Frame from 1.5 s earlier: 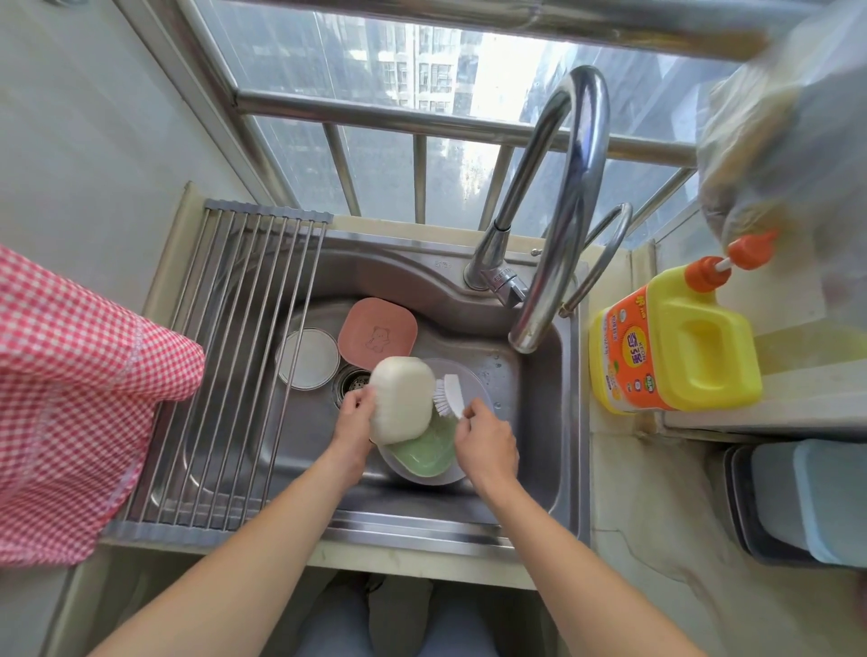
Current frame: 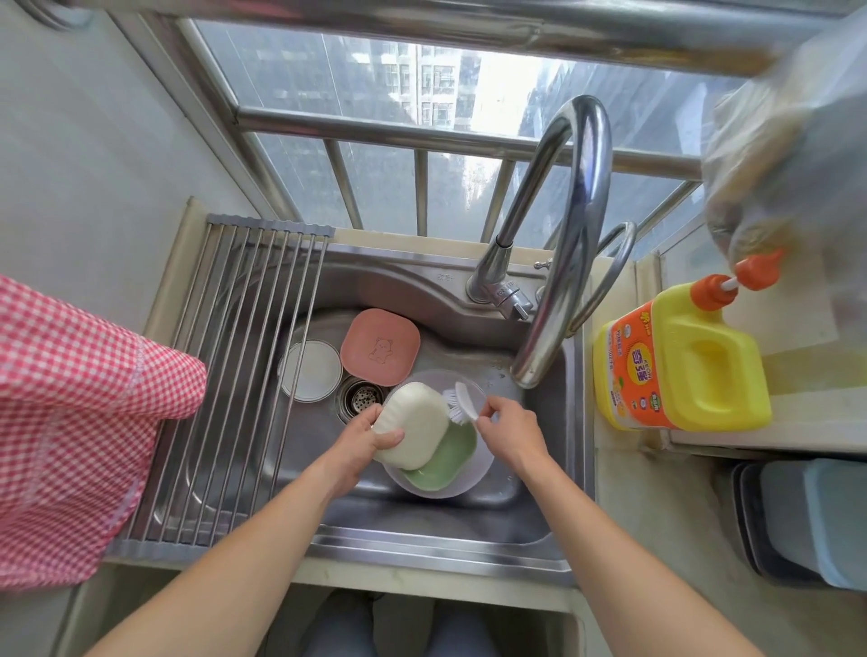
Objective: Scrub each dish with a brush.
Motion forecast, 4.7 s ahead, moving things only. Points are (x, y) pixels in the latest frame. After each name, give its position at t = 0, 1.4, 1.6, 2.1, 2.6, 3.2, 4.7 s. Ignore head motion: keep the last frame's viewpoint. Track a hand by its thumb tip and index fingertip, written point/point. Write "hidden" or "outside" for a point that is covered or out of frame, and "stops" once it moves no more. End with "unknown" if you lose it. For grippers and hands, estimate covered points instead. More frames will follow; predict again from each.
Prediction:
cream square dish: (412, 425) (412, 425) (415, 429) (416, 431) (416, 433) (402, 439) (391, 410)
white dish brush: (466, 405) (449, 385) (461, 398) (444, 396) (456, 400) (449, 417) (456, 405)
left hand: (405, 439)/(398, 425) (408, 429)/(392, 417) (397, 462)/(406, 431) (406, 463)/(404, 431) (407, 466)/(406, 432) (368, 402)/(385, 414) (393, 425)/(386, 402)
right hand: (487, 419)/(481, 425) (473, 407)/(470, 410) (482, 415)/(478, 419) (469, 416)/(466, 421) (480, 417)/(476, 423) (467, 435)/(464, 438) (474, 424)/(472, 428)

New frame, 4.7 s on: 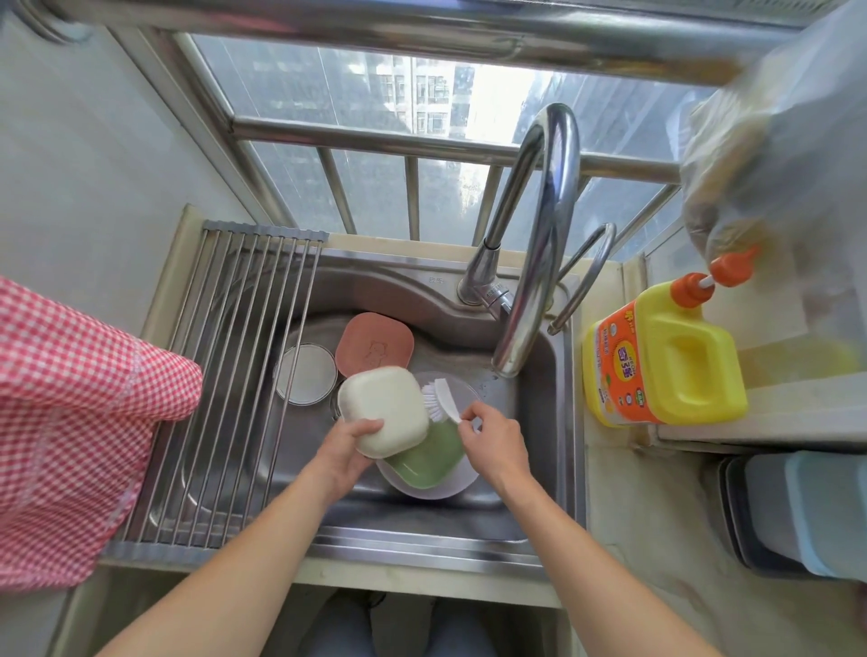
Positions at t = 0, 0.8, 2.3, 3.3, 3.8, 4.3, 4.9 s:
cream square dish: (385, 410) (365, 340) (374, 349) stops
white dish brush: (448, 405) (429, 411) (439, 425) (416, 437) (425, 431) (429, 432) (442, 439)
green square dish: (428, 458) (428, 458) (411, 445) (411, 455) (414, 452) (420, 452) (421, 449)
left hand: (387, 425)/(380, 403) (376, 368)/(376, 365) (376, 446)/(380, 435) (381, 449)/(382, 461) (388, 440)/(394, 454) (386, 443)/(383, 456) (384, 442)/(383, 454)
right hand: (467, 424)/(464, 428) (447, 437)/(446, 426) (462, 453)/(455, 439) (438, 450)/(430, 451) (455, 446)/(443, 433) (456, 442)/(449, 441) (476, 452)/(460, 443)

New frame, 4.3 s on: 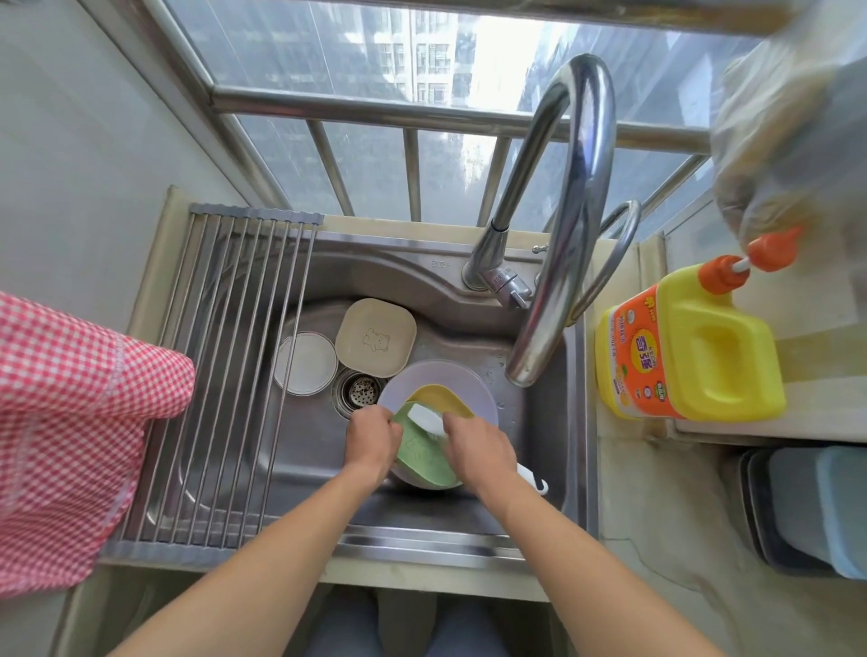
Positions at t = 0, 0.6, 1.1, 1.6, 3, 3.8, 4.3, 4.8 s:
white dish brush: (433, 424) (447, 431) (416, 470) (437, 435) (412, 451) (458, 434) (452, 445) (430, 456)
left hand: (389, 436)/(386, 449) (387, 434)/(386, 446) (373, 433)/(377, 447) (372, 443)/(377, 455) (375, 446)/(395, 448) (374, 448)/(386, 437) (375, 451)/(383, 431) (379, 457)/(381, 441)
right hand: (462, 434)/(455, 433) (483, 445)/(466, 435) (441, 478)/(434, 479) (457, 452)/(455, 450) (439, 465)/(433, 458) (481, 442)/(475, 439) (483, 478)/(478, 467) (464, 473)/(458, 461)

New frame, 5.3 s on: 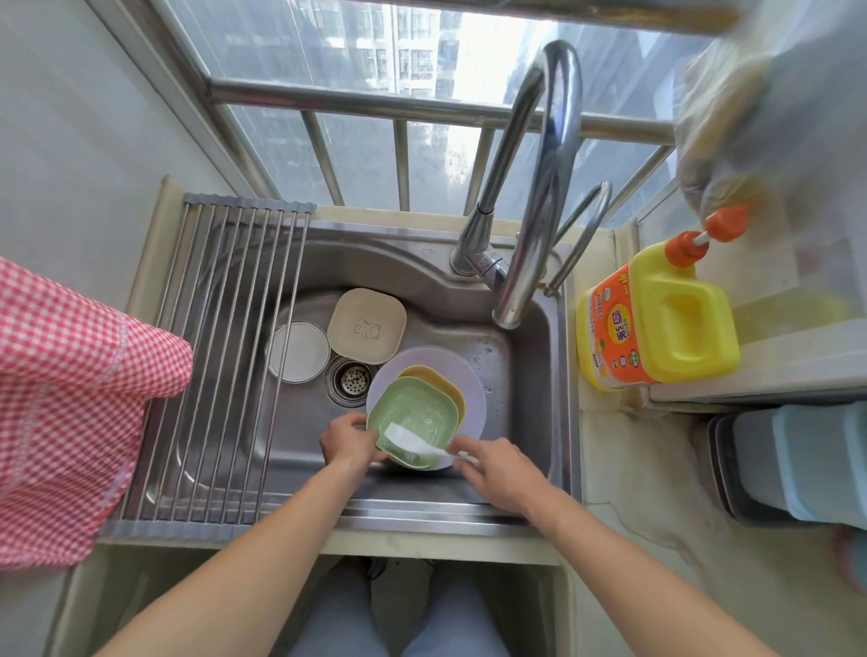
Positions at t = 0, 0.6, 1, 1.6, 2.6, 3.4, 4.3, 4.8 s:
white dish brush: (420, 446) (421, 439) (435, 430) (438, 423) (443, 415) (432, 363) (442, 378) (414, 392)
green square dish: (413, 420) (414, 414) (411, 416) (412, 412) (416, 420) (399, 403) (400, 414) (398, 424)
left hand: (373, 440)/(374, 424) (373, 435)/(382, 424) (368, 435)/(384, 423) (368, 435)/(383, 423) (394, 452)/(403, 437) (392, 399)/(397, 397) (372, 406)/(382, 398) (381, 408)/(381, 398)
right hand: (458, 458)/(451, 448) (455, 446)/(463, 446) (466, 446)/(478, 454) (468, 439)/(481, 452) (469, 430)/(482, 443) (472, 390)/(467, 411) (469, 389)/(467, 411) (449, 410)/(450, 433)

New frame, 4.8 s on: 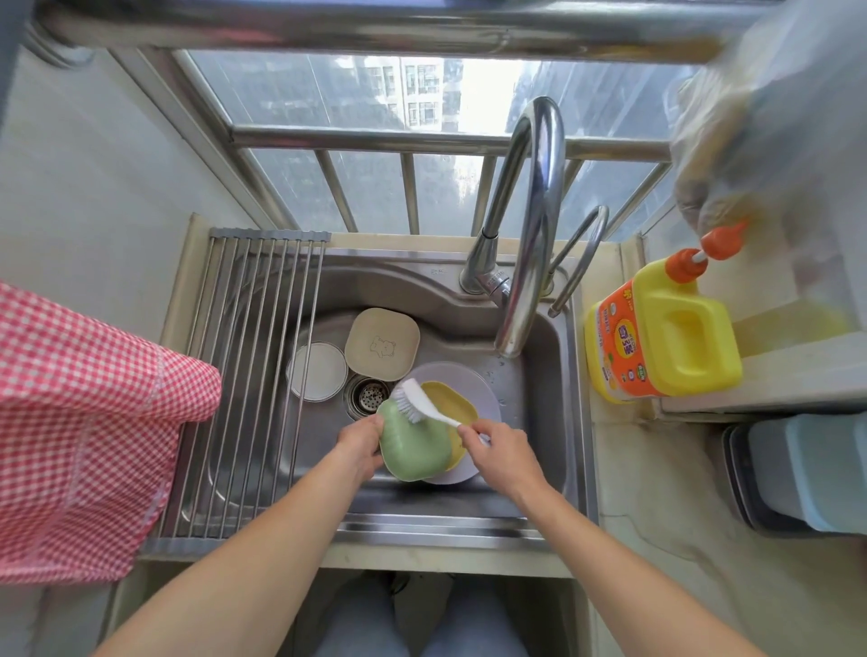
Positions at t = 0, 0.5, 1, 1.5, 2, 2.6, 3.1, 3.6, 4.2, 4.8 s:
white dish brush: (429, 409) (418, 414) (438, 405) (458, 409) (436, 411) (437, 406) (424, 401) (445, 395) (442, 397) (454, 389)
green square dish: (415, 440) (420, 438) (420, 436) (418, 428) (417, 430) (418, 435) (420, 435) (419, 431) (397, 395) (383, 387)
left hand: (398, 424)/(398, 415) (399, 419)/(399, 412) (391, 433)/(404, 411) (394, 425)/(401, 403) (392, 422)/(400, 405) (388, 429)/(405, 413) (388, 433)/(405, 418) (391, 428)/(407, 414) (375, 408)/(375, 392) (357, 414)/(358, 403)
right hand: (463, 426)/(465, 448) (457, 428)/(457, 446) (473, 424)/(474, 447) (487, 429)/(489, 453) (477, 430)/(477, 452) (478, 426)/(476, 450) (477, 409)/(477, 435) (482, 410)/(483, 435) (477, 419)/(475, 436) (485, 414)/(480, 430)

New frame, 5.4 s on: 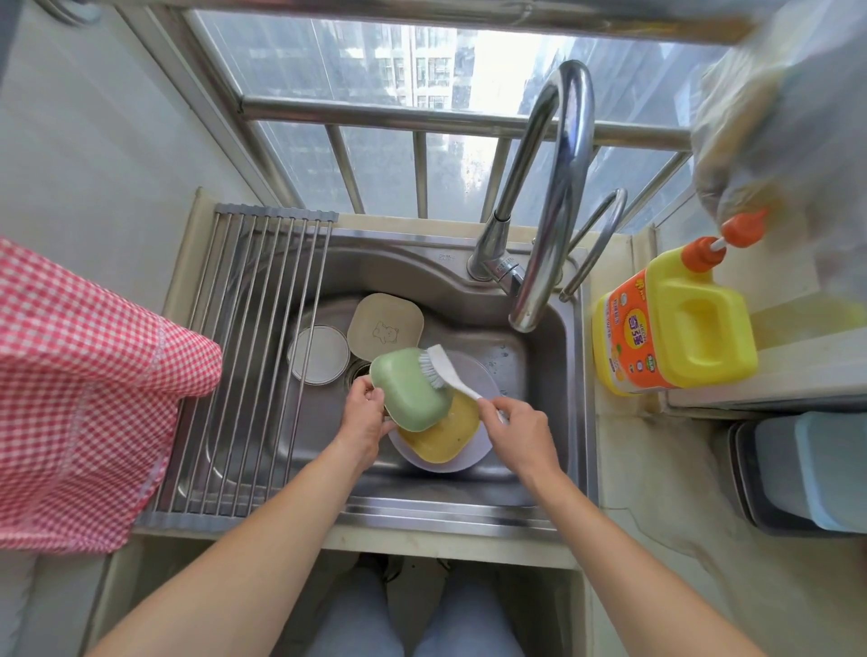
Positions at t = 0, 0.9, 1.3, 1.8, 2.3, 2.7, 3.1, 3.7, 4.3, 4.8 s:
white dish brush: (451, 377) (443, 382) (431, 373) (454, 376) (411, 397) (426, 382) (454, 372) (438, 375) (443, 377) (412, 405)
green square dish: (409, 389) (407, 416) (414, 415) (406, 402) (392, 376) (379, 377) (387, 381) (405, 406) (394, 401) (395, 384)
left hand: (379, 393)/(387, 385) (376, 413)/(387, 409) (385, 412)/(396, 411) (374, 404)/(383, 399) (361, 399)/(366, 385) (352, 400)/(356, 386) (350, 399)/(359, 387) (375, 396)/(383, 393) (357, 397)/(365, 393) (355, 388)/(363, 381)
right hand: (481, 398)/(482, 421) (475, 399)/(478, 427) (475, 386)/(473, 414) (485, 391)/(482, 414) (459, 414)/(459, 434) (471, 404)/(468, 422) (486, 400)/(484, 421) (472, 396)/(473, 418) (478, 394)/(479, 420) (463, 421)/(467, 438)

